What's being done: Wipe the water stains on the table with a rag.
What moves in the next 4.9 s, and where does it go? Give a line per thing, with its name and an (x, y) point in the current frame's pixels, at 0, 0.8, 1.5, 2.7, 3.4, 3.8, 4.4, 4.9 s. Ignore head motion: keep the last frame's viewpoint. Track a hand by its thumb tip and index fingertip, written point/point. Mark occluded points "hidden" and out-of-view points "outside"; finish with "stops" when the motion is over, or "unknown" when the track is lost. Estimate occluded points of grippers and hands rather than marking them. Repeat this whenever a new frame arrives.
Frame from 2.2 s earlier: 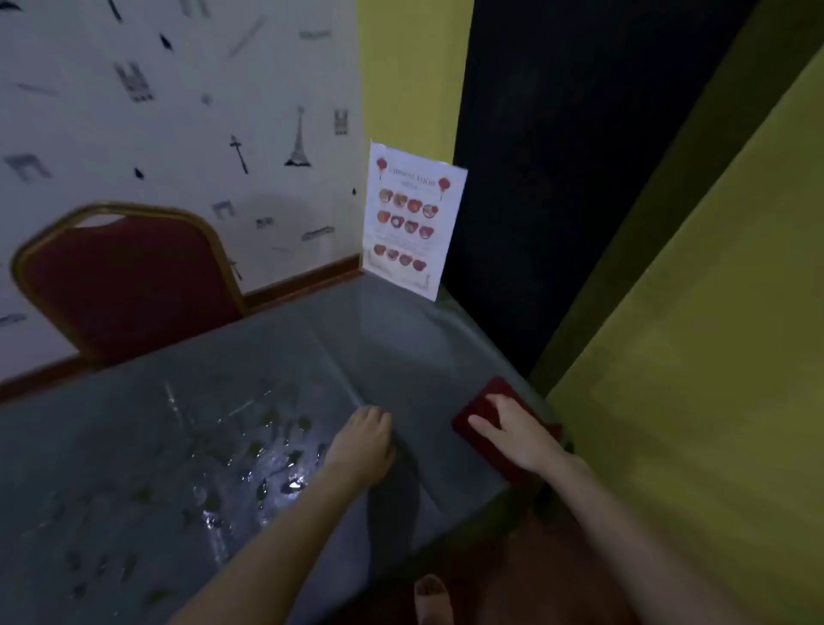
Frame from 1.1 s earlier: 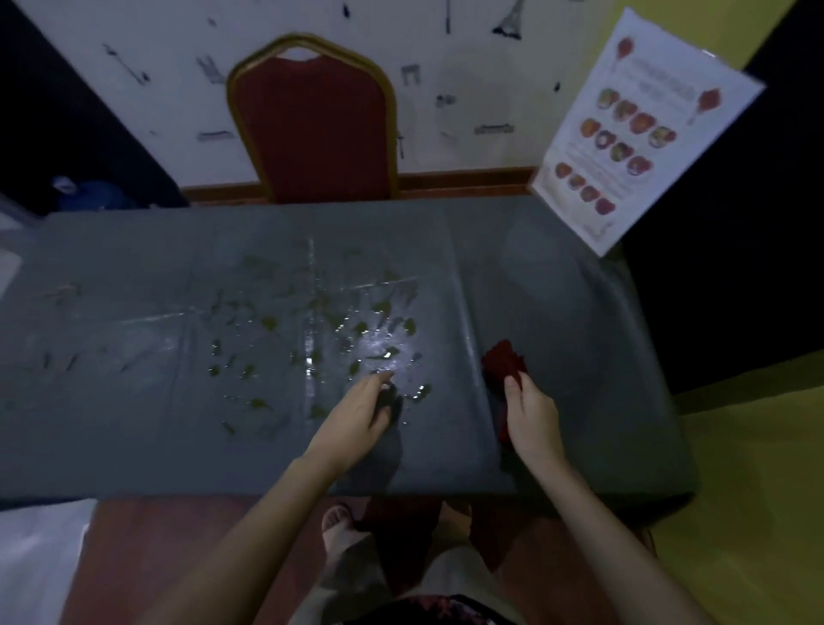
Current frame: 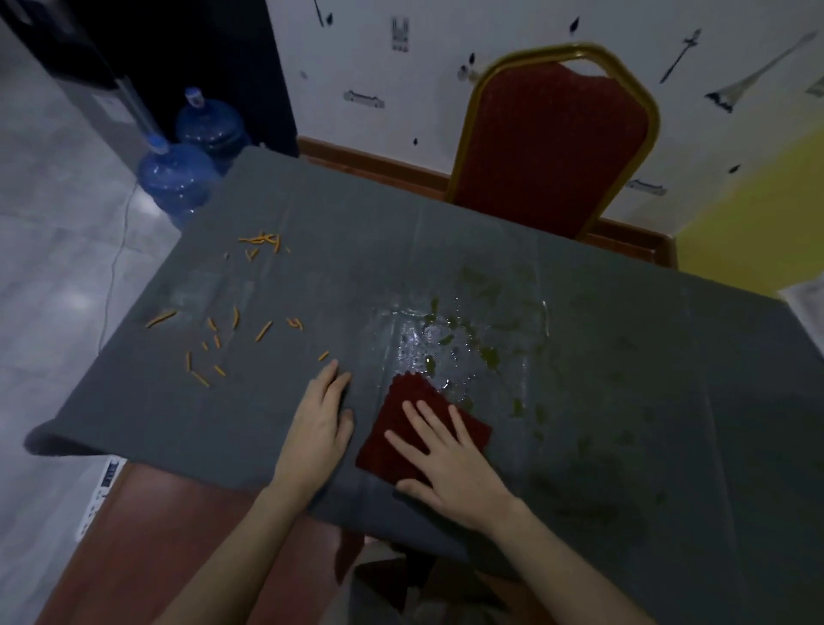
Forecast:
dark red rag: (418, 433) (520, 407) (566, 458) (647, 489) (646, 427) (516, 486) (465, 429) (523, 402)
left hand: (348, 408)/(346, 374) (355, 407)/(356, 372) (381, 416)/(377, 383) (446, 444)/(431, 410) (447, 443)/(431, 411) (444, 444)/(432, 412) (375, 384)/(382, 374) (387, 340)/(390, 329)
right hand: (398, 479)/(391, 428) (504, 441)/(506, 403) (543, 505)/(548, 462) (679, 534)/(655, 494) (669, 457)/(656, 427) (516, 515)/(499, 507) (454, 464)/(440, 431) (511, 422)/(521, 393)

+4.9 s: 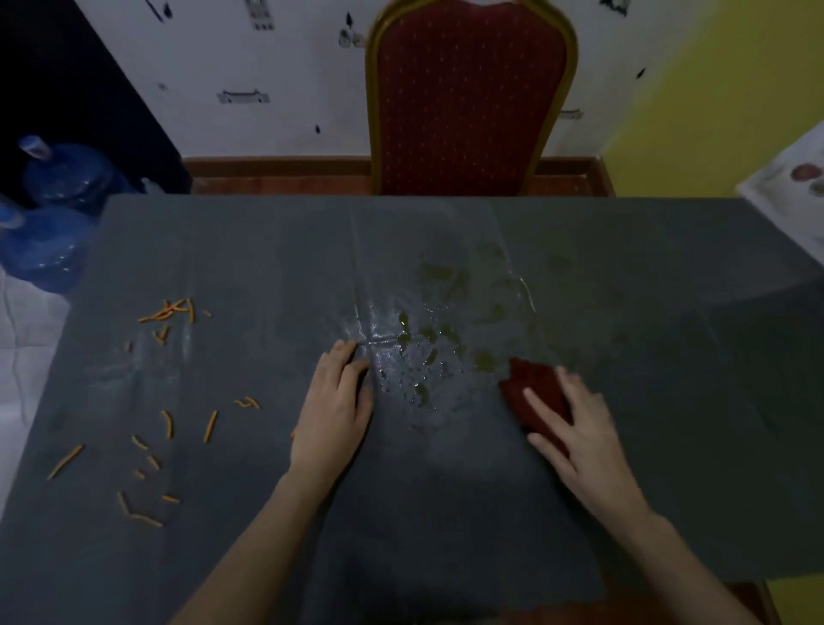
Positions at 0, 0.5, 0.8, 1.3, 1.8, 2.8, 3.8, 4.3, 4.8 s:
dark red rag: (537, 401) (476, 395) (568, 345) (511, 336) (421, 395) (446, 230) (420, 372) (514, 271) (687, 303)
left hand: (364, 384)/(363, 369) (364, 348)/(363, 336) (363, 349)/(362, 334) (365, 351)/(362, 333) (346, 351)/(355, 333) (326, 357)/(325, 320) (325, 357)/(325, 322) (405, 330)/(395, 306) (440, 325)/(431, 304)
right hand: (533, 429)/(530, 390) (511, 420)/(473, 385) (557, 358)/(553, 331) (533, 352)/(513, 332) (427, 407)/(407, 408) (459, 248)/(443, 229) (434, 379)/(422, 383) (526, 298)/(507, 278) (696, 334)/(686, 299)

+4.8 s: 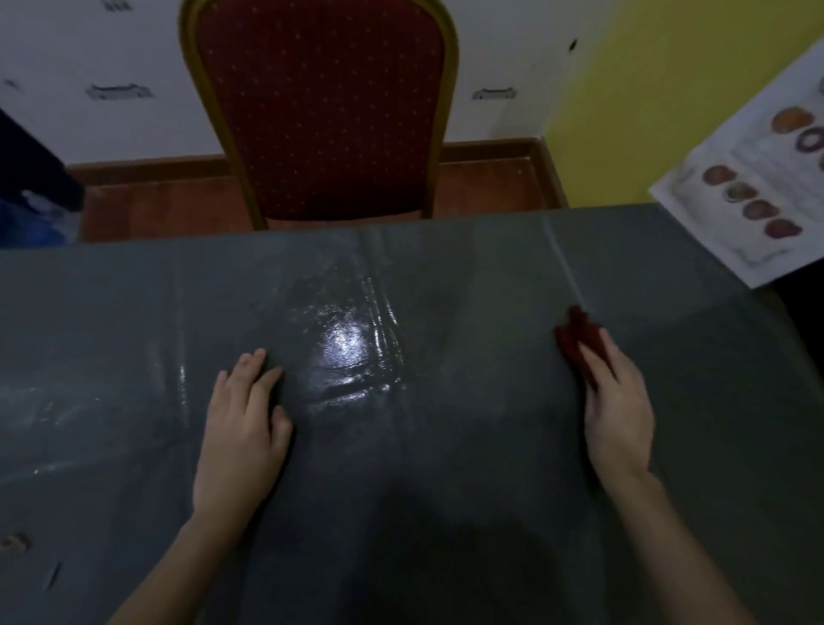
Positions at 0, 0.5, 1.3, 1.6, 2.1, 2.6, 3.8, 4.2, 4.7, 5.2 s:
dark red rag: (582, 345) (460, 424) (495, 310) (414, 269) (378, 248) (250, 461) (298, 557) (357, 508) (463, 434) (244, 516)
left hand: (277, 405)/(274, 373) (278, 406)/(273, 373) (277, 406)/(275, 376) (262, 402)/(272, 376) (215, 561)/(212, 528) (154, 603)/(163, 566) (127, 562)/(138, 527) (128, 557)/(141, 519) stops
right hand: (592, 382)/(580, 341) (480, 444)/(458, 427) (526, 331)/(503, 309) (414, 296)/(402, 273) (390, 267)/(376, 249) (273, 468)/(261, 462) (308, 580)/(300, 562) (348, 541)/(349, 501) (479, 466)/(464, 427) (265, 518)/(243, 522)

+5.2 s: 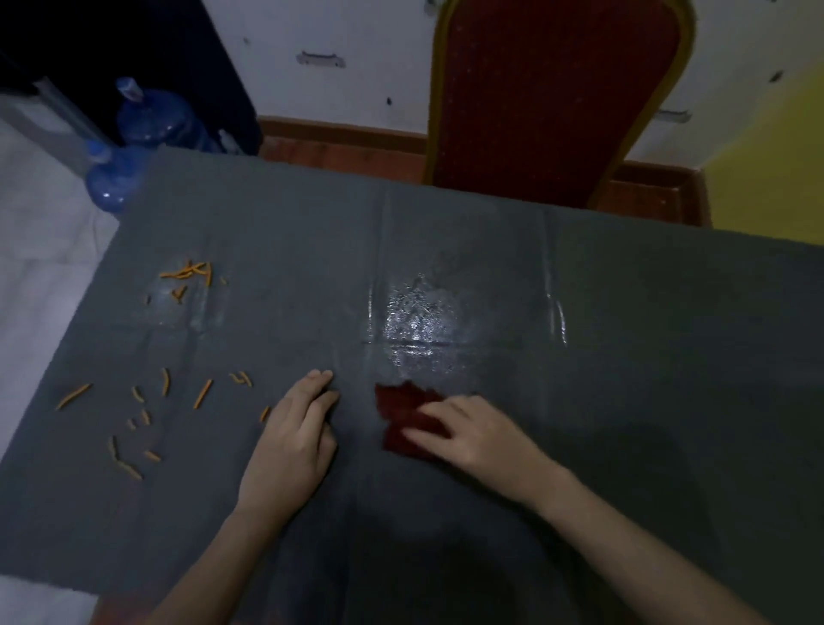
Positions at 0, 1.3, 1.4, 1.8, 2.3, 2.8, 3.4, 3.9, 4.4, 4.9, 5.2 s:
dark red rag: (415, 419) (460, 253) (453, 266) (422, 395) (155, 572) (104, 451) (164, 476) (330, 428) (204, 395) (250, 236) (192, 288)
orange stick-shaped debris: (167, 367) (167, 367) (167, 367) (167, 367) (167, 367) (178, 355) (190, 345) (190, 345) (165, 351) (156, 350) (158, 359)
left hand: (325, 421)/(332, 396) (325, 424)/(331, 398) (325, 425)/(330, 398) (291, 465)/(303, 456) (1, 536)/(26, 520) (34, 471)/(43, 456) (61, 472)/(74, 462) (105, 465)/(116, 458) (104, 460)/(112, 460) (49, 441)/(62, 440) (47, 442)/(62, 440)
right hand: (434, 426)/(411, 424) (462, 281)/(454, 245) (471, 296)/(453, 261) (432, 432)/(405, 387) (193, 583)/(121, 551) (145, 450)/(93, 427) (190, 493)/(178, 460) (343, 429)/(362, 395) (216, 401)/(202, 356) (259, 232)/(248, 198) (203, 290)/(179, 260)

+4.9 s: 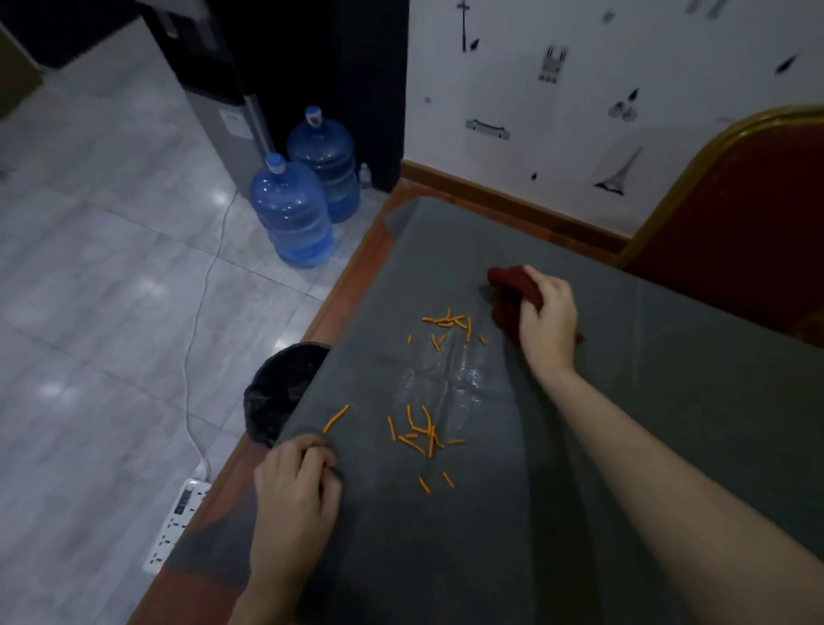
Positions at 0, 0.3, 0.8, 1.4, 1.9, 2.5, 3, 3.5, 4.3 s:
dark red rag: (518, 304) (455, 340) (471, 361) (417, 383) (365, 383) (476, 390) (542, 462) (466, 448) (462, 449)
orange stick-shaped debris: (429, 397) (424, 405) (408, 445) (405, 448) (376, 446) (421, 459) (421, 459) (406, 446) (362, 433)
left hand: (328, 467)/(329, 466) (328, 468)/(330, 466) (325, 475)/(331, 471) (314, 489)/(323, 481) (300, 477)/(310, 480) (295, 476)/(309, 483) (303, 475)/(313, 479) (300, 477)/(312, 482) (301, 485)/(315, 489)
right hand: (531, 304)/(529, 270) (465, 345)/(450, 311) (490, 362)/(472, 330) (420, 389)/(392, 364) (378, 411)/(345, 373) (505, 409)/(480, 372) (519, 509)/(557, 456) (414, 477)/(472, 451) (459, 477)/(496, 441)

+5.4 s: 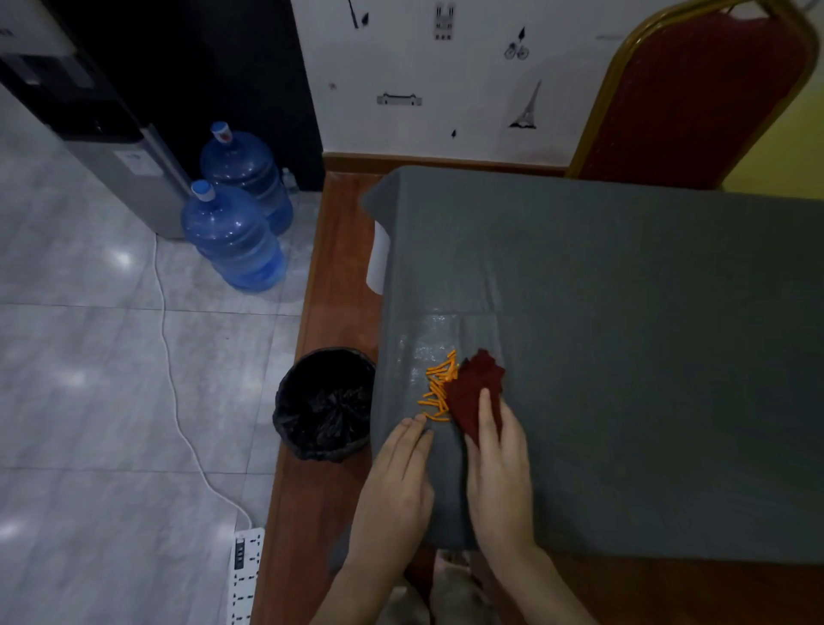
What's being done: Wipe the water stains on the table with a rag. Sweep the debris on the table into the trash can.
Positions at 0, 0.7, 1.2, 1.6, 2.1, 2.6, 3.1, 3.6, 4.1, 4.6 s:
dark red rag: (475, 393) (520, 413) (520, 413) (520, 413) (520, 413) (520, 413) (520, 413) (505, 397) (462, 370) (469, 371)
orange stick-shaped debris: (439, 385) (432, 385) (432, 385) (432, 385) (432, 385) (432, 385) (432, 385) (432, 385) (418, 377) (298, 392)
trash can with black liner: (327, 403) (327, 403) (327, 403) (327, 403) (328, 400) (254, 380) (245, 364) (270, 388) (263, 395) (259, 403)
left hand: (415, 470)/(428, 432) (401, 490)/(393, 493) (199, 479)/(197, 487) (222, 451)/(222, 460) (289, 424)/(277, 415) (197, 405)/(186, 396) (161, 403)/(145, 385) (183, 438)/(166, 423) (182, 436)/(167, 418) (176, 439)/(162, 422)
right hand: (465, 440)/(486, 394) (486, 528)/(473, 518) (252, 443)/(250, 445) (317, 434)/(313, 439) (354, 434)/(376, 436) (310, 430)/(312, 421) (378, 467)/(375, 448) (506, 419)/(527, 378) (438, 384)/(475, 368) (472, 388)/(489, 359)

